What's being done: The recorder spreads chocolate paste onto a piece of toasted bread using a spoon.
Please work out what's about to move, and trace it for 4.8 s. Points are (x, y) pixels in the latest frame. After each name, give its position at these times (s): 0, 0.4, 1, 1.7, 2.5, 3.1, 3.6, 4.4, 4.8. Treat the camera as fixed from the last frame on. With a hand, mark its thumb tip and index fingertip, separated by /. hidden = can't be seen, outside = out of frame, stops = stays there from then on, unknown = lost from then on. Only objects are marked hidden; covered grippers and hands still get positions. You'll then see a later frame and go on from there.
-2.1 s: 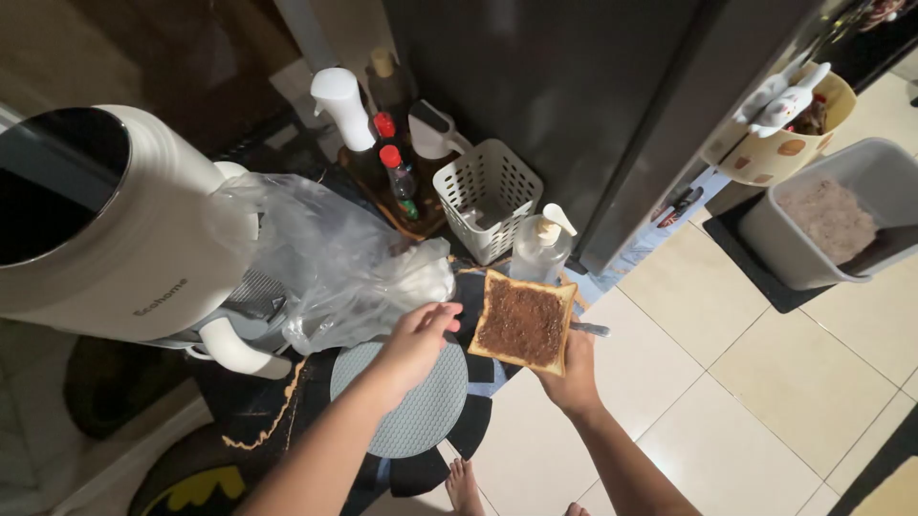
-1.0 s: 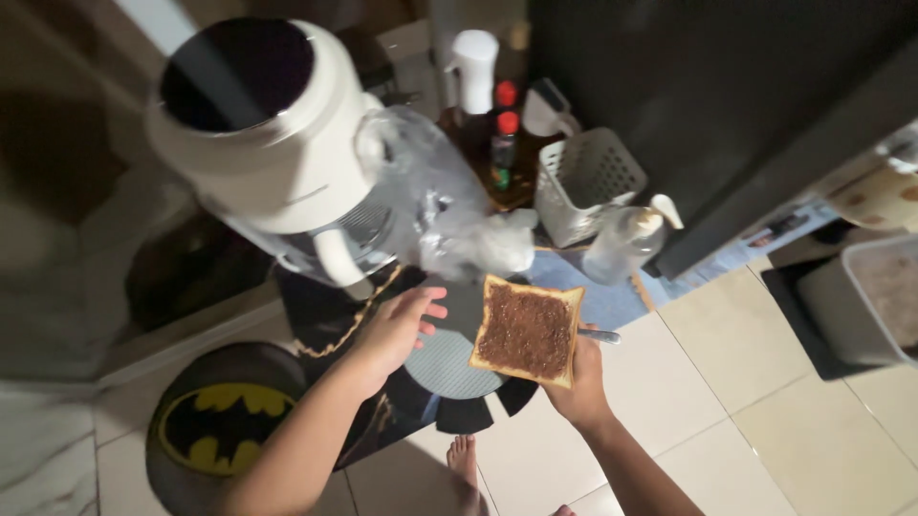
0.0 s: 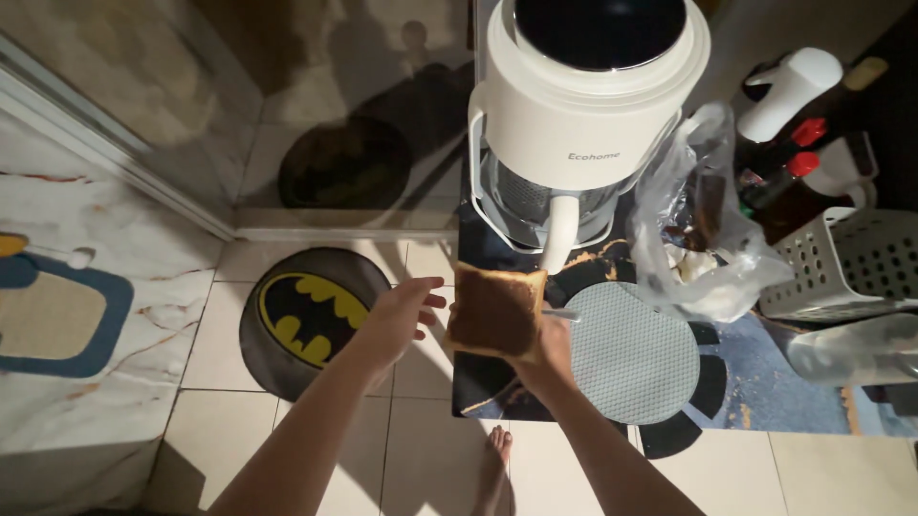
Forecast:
toast with chocolate spread, held with a spoon: (496, 312) (485, 328) (514, 317) (514, 317) (514, 317) (514, 317) hidden hidden hidden
round grey silicone mat with black petal-edged pad: (627, 353) (627, 353) (627, 353) (641, 364) (680, 466) outside outside outside outside
left hand: (424, 287)/(443, 287) (417, 283)/(435, 284) (605, 335)/(611, 320) (652, 361)/(674, 329) (701, 417)/(682, 390) outside outside outside outside
right hand: (493, 337)/(503, 311) (487, 352)/(498, 328) (612, 396)/(627, 370) (733, 439)/(720, 434) outside outside outside outside outside

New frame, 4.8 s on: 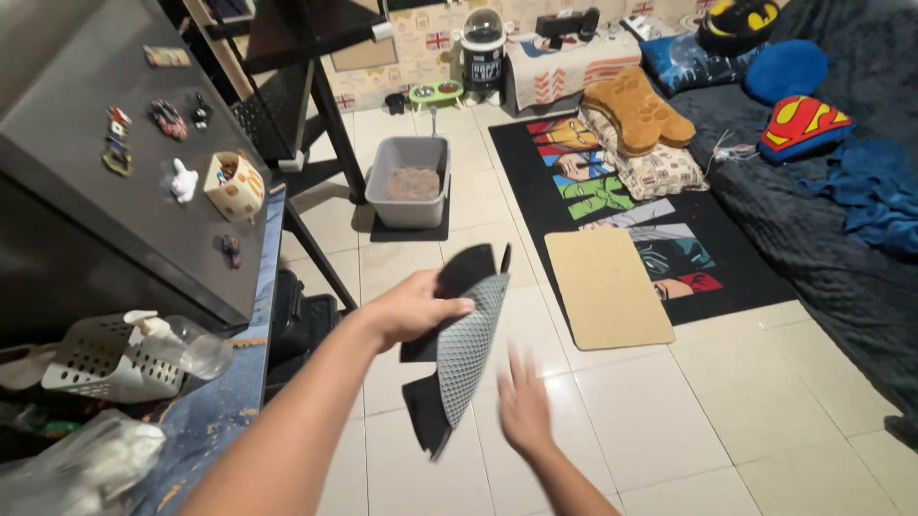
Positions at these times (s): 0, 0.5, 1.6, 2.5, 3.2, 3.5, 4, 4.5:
round grey silicone mat with black petal-edged pad: (462, 344) (477, 360) (479, 342) (541, 408) (515, 438) (578, 421) (644, 423) (674, 414)
left hand: (472, 309)/(475, 300) (428, 322)/(432, 314) (442, 315)/(449, 293) (496, 369)/(491, 363) (459, 363)/(449, 360) (467, 323)/(485, 346) (544, 317)/(562, 352) (640, 398)/(612, 333)
right hand: (502, 374)/(514, 345) (605, 318)/(531, 331) (570, 382)/(563, 387) (621, 379)/(604, 385) (567, 404)/(561, 396) (634, 398)/(624, 386) (710, 415)/(693, 409) (705, 393)/(690, 385)

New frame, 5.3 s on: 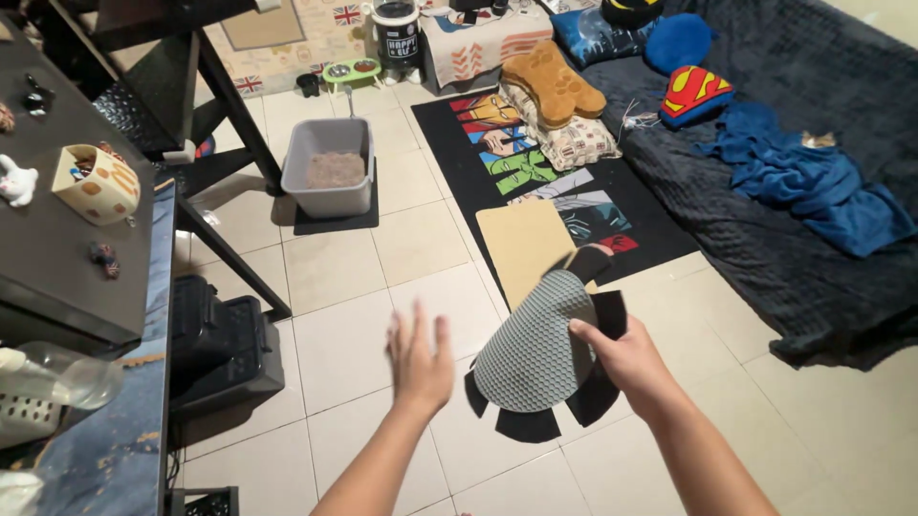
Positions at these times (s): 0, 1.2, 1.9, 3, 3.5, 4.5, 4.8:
round grey silicone mat with black petal-edged pad: (542, 348) (503, 359) (313, 423) outside outside outside outside
left hand: (443, 319)/(415, 299) (425, 316)/(437, 298) (183, 446)/(188, 415) outside outside outside outside
right hand: (572, 324)/(567, 318) (580, 354)/(562, 355) (384, 380)/(383, 385) (185, 457)/(192, 459) (232, 497)/(223, 508) (195, 515)/(204, 511) outside/(206, 513)

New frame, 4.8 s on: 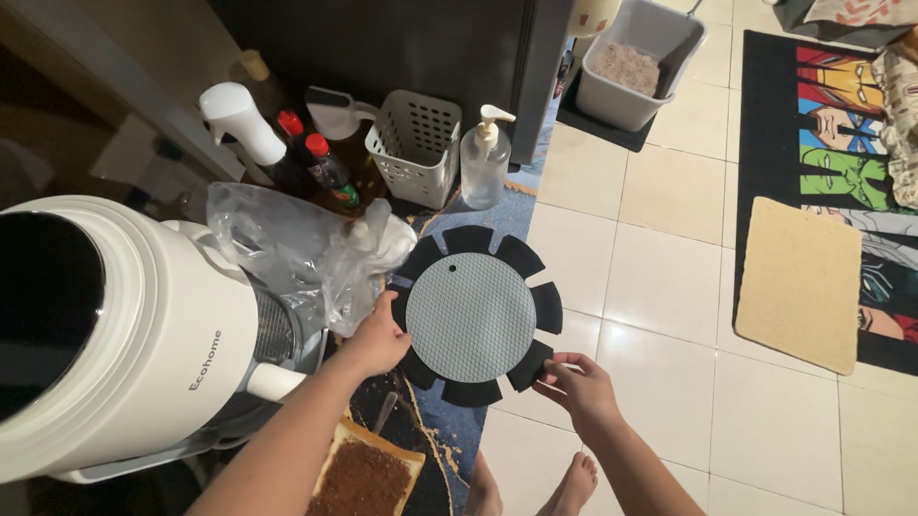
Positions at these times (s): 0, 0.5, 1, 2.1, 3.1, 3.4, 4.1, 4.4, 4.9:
round grey silicone mat with black petal-edged pad: (470, 317) (468, 318) (466, 318) (466, 320) (472, 315) (477, 316) (484, 310) stops
left hand: (405, 336)/(389, 293) (410, 339)/(392, 294) (433, 383)/(405, 293) (428, 389)/(415, 291) (447, 377)/(436, 282) (500, 383)/(504, 293) (539, 393)/(550, 338) (543, 386)/(551, 336) (541, 383)/(547, 334)

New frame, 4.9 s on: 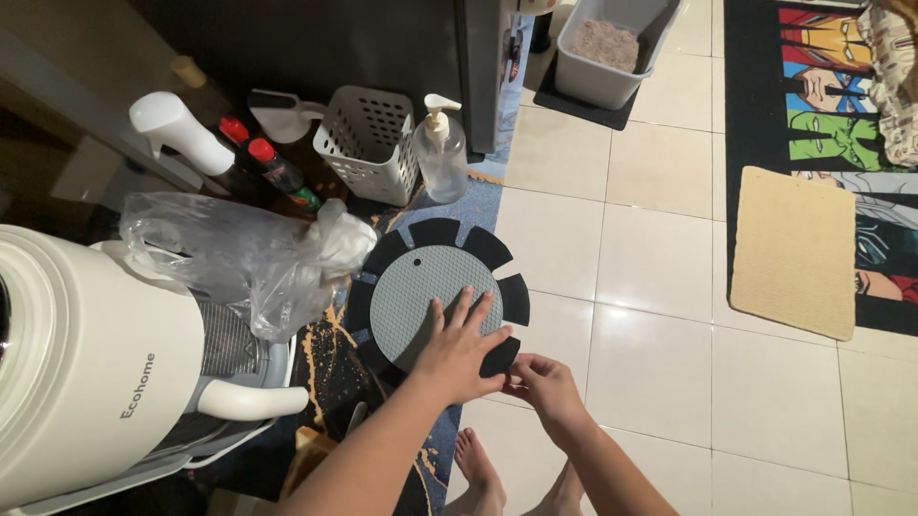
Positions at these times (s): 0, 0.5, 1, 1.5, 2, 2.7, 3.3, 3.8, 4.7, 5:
round grey silicone mat with black petal-edged pad: (436, 310) (435, 309) (432, 302) (436, 306) (438, 304) (429, 312) (412, 312) (414, 294) stops
clear plastic bag: (251, 258) (251, 258) (251, 258) (241, 257) (227, 253) (239, 251) (235, 255) (241, 232) stops
left hand: (502, 382)/(508, 329) (505, 382)/(505, 325) (493, 348)/(486, 295) (377, 266)/(359, 237) (351, 266)/(347, 263) (339, 283)/(336, 283) (336, 286)/(313, 274) (350, 245)/(352, 228) (430, 112)/(431, 38) (436, 113)/(449, 40)
right hand: (516, 360)/(505, 366) (516, 359)/(508, 368) (523, 353)/(509, 359) (512, 346)/(514, 353) (519, 329)/(519, 334) (513, 318)/(512, 324) (493, 323)/(495, 329) (521, 234)/(517, 235) (498, 73)/(470, 91) (492, 71)/(464, 87)

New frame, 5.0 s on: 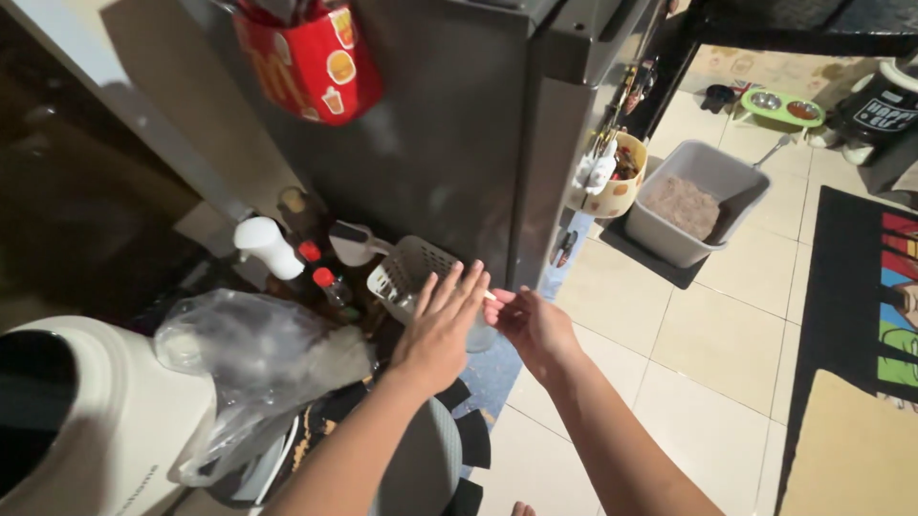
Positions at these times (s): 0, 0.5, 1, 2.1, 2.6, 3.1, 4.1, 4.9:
left hand: (455, 329)/(483, 274) (456, 331)/(485, 271) (459, 329)/(489, 274) (661, 497)/(637, 429) outside outside outside outside
right hand: (527, 287)/(496, 294) (527, 285)/(496, 293) (539, 295)/(509, 300) (645, 479)/(624, 509) outside/(459, 491) outside unknown

